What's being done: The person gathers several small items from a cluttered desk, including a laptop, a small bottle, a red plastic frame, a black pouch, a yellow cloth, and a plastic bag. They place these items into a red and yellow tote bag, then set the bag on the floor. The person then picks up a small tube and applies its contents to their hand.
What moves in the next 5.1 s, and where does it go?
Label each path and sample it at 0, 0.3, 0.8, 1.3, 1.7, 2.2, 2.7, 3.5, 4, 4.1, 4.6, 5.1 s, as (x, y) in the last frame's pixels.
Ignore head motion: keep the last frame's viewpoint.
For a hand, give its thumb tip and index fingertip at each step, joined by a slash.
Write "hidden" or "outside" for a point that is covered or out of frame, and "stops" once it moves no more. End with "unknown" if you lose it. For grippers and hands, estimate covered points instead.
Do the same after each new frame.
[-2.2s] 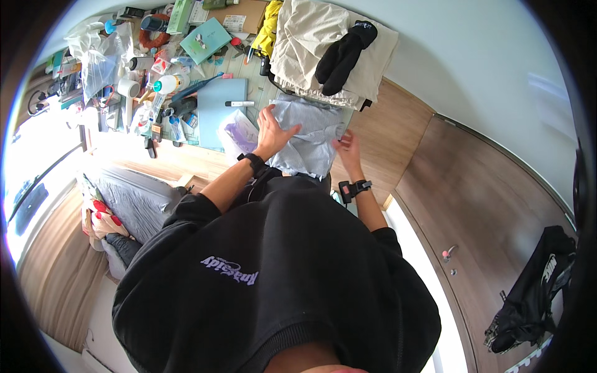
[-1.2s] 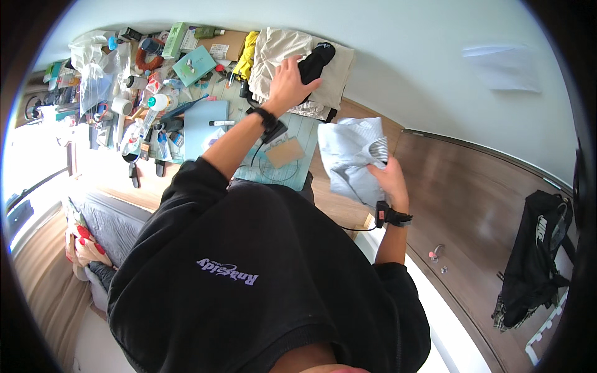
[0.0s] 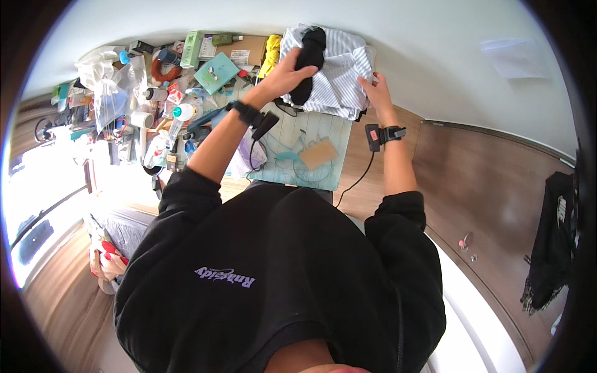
light blue striped shirt: (334, 71) (327, 69) (325, 71) (324, 77) stops
black socks: (308, 63) (335, 83) stops
white and purple tissue pack: (250, 155) (250, 155) (250, 155) (250, 155) (240, 152) (228, 143) (303, 128) (330, 141) (315, 136) (298, 137) (282, 139) (282, 139)
light blue folder: (232, 136) (232, 136) (232, 136) (232, 136) (232, 136) (232, 136) (232, 136) (239, 138) (243, 138) (246, 138) (244, 139) (261, 147)
white marker with black cap: (253, 127) (253, 127) (253, 127) (253, 127) (253, 127) (253, 127) (253, 127) (253, 127) (253, 127) (253, 127) (259, 124) (287, 137)
left hand: (315, 69)/(306, 55) (324, 69)/(321, 59) (294, 81)/(277, 61) (269, 77)/(263, 69) (225, 142)/(218, 134) (233, 151)/(236, 139) (223, 157)/(228, 155) (231, 151)/(217, 139) (237, 150)/(215, 141) (241, 150)/(220, 143) (238, 148)/(222, 142) (253, 152)/(236, 143)
right hand: (358, 78)/(372, 75) (388, 64)/(391, 64) (352, 83)/(365, 76) (366, 91)/(376, 85) (314, 141)/(314, 137) (243, 157)/(245, 150) (312, 149)/(317, 145) (312, 143)/(338, 143) (310, 144)/(321, 142) (299, 154)/(320, 146) (262, 135)/(267, 124) (282, 149)/(290, 144)

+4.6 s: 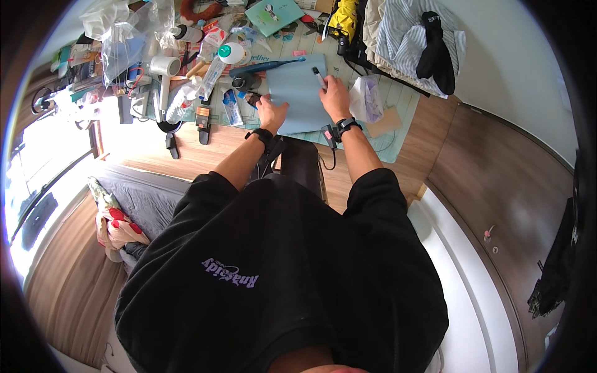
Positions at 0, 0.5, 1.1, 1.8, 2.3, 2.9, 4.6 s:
white and purple tissue pack: (367, 99) (367, 99) (367, 99) (397, 119) (406, 121) stops
light blue folder: (298, 95) (316, 106) (348, 111) (349, 111) (349, 111) (357, 109) (367, 108)
white marker with black cap: (320, 79) (348, 99) (382, 105) (388, 109) stops
dark blue electric toothbrush: (263, 66) (263, 66) (263, 66) (301, 73) (325, 85) (333, 90) (351, 93)
left hand: (288, 104)/(266, 96) (306, 111)/(284, 98) (321, 105)/(316, 87) (301, 93)/(294, 82) (326, 105)/(315, 92) (332, 109)/(326, 97) (342, 108)/(338, 100)
right hand: (320, 92)/(327, 81) (339, 111)/(348, 107) (384, 119)/(389, 112) (390, 117)/(397, 114) (361, 129)/(372, 118) (366, 129)/(376, 123) (340, 112)/(339, 106)

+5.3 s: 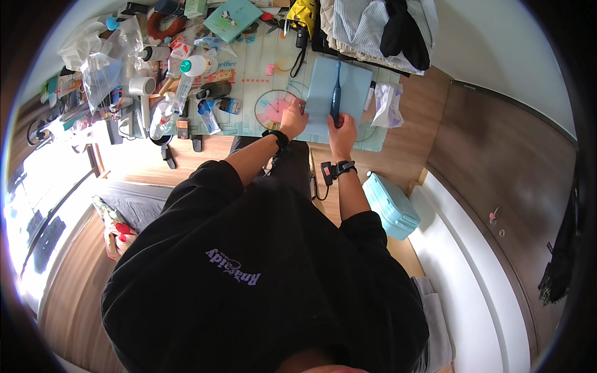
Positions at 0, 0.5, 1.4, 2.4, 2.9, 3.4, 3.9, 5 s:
black slide slipper: (197, 143) (197, 143) (197, 143) (197, 143) (197, 143) (197, 143) (197, 143) (164, 153)
left hand: (308, 115)/(303, 103) (305, 112)/(303, 103) (240, 116)/(242, 110) (161, 264)/(160, 262) (122, 241)/(122, 238) (92, 198)/(94, 194) (136, 165)/(139, 164) (159, 158)/(162, 158)
right hand: (328, 117)/(339, 115) (351, 120)/(363, 114) (292, 104)/(288, 101) (127, 193)/(127, 195) (104, 181)/(104, 183) (96, 170)/(95, 170) (155, 164)/(156, 162) (170, 155)/(172, 154)

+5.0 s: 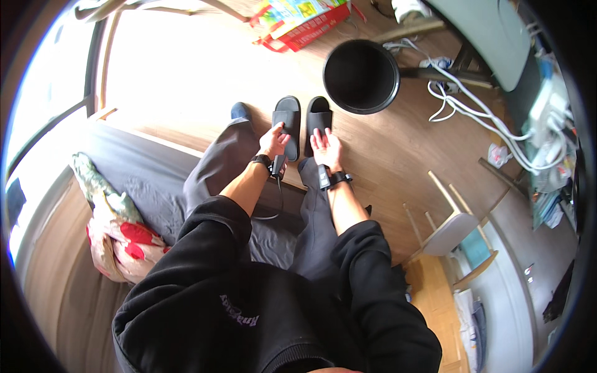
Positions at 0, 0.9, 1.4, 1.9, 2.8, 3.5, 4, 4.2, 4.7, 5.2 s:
black slide slipper: (286, 124) (120, 107) (94, 100) (92, 92) (115, 95) stops
black slide slipper: (319, 121) (135, 60) (96, 70) (96, 68) (116, 77) stops
left hand: (280, 123)/(281, 122) (114, 124)/(127, 109) (82, 146)/(88, 137) (82, 103)/(96, 94) (107, 100)/(114, 96) (58, 105)/(61, 102) unknown
right hand: (332, 132)/(327, 129) (129, 72)/(130, 73) (85, 72)/(88, 74) (87, 74)/(89, 75) (102, 79)/(109, 80) unknown

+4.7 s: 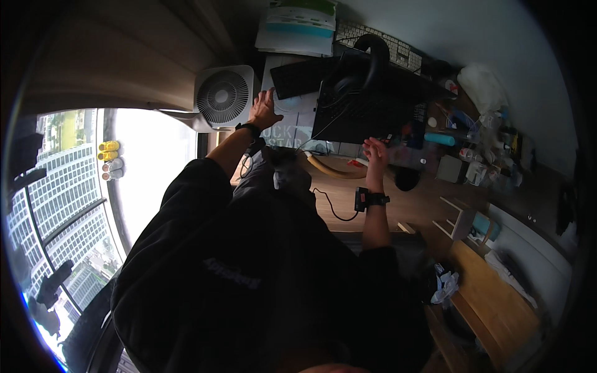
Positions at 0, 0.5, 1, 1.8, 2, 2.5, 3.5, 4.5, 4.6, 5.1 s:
black laptop: (368, 107) (368, 107) (366, 115) (349, 105) (347, 105) (353, 108) stops
turquoise bottle: (439, 139) (439, 139) (439, 139) (439, 139) (439, 139) (439, 139) (439, 139) (436, 150) (437, 150) (440, 137)
small white-capped bottle: (423, 161) (423, 161) (423, 161) (423, 161) (423, 161) (423, 161) hidden (439, 170) (433, 168) (429, 160)
left hand: (281, 117)/(274, 87) (284, 100)/(298, 65) (275, 93)/(296, 60) (288, 101)/(292, 102) (286, 103)/(283, 103) (286, 109)/(284, 104) (388, 144)/(391, 138) (434, 156)/(433, 144) (435, 155)/(434, 144) (437, 143)/(436, 133)
right hand: (372, 143)/(370, 138) (409, 139)/(416, 134) (393, 130)/(400, 123) (387, 123)/(379, 120) (381, 123)/(374, 120) (385, 126)/(377, 131) (411, 156)/(414, 153) (429, 168)/(433, 166) (423, 167)/(427, 163) (419, 162)/(425, 155)

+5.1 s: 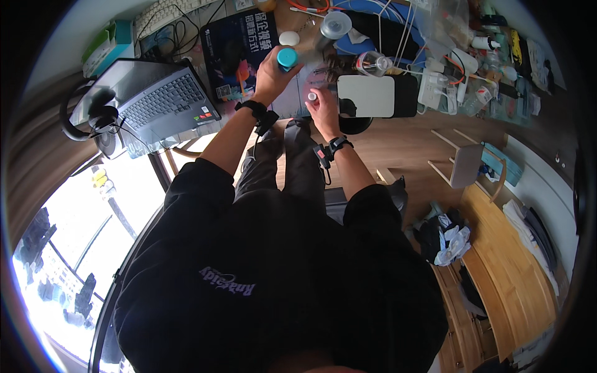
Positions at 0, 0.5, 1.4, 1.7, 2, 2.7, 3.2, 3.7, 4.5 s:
red and yellow tote bag: hidden hidden (297, 100) (303, 101) (314, 123) (300, 172) (294, 177) (262, 167) (299, 155)
left hand: (301, 66)/(291, 53) (282, 89)/(270, 73) (300, 122)/(298, 113) (304, 110)/(306, 108) (299, 127)/(303, 124) (298, 190)/(301, 182) (251, 187)/(257, 173) (240, 176)/(247, 164) (256, 165)/(259, 154)
right hand: (308, 102)/(313, 89) (348, 116)/(351, 111) (332, 144)/(331, 140) (337, 142)/(336, 140) (321, 151)/(323, 148) (308, 171)/(313, 166) (309, 101)/(306, 93) (322, 139)/(324, 130) (313, 83)/(311, 66)

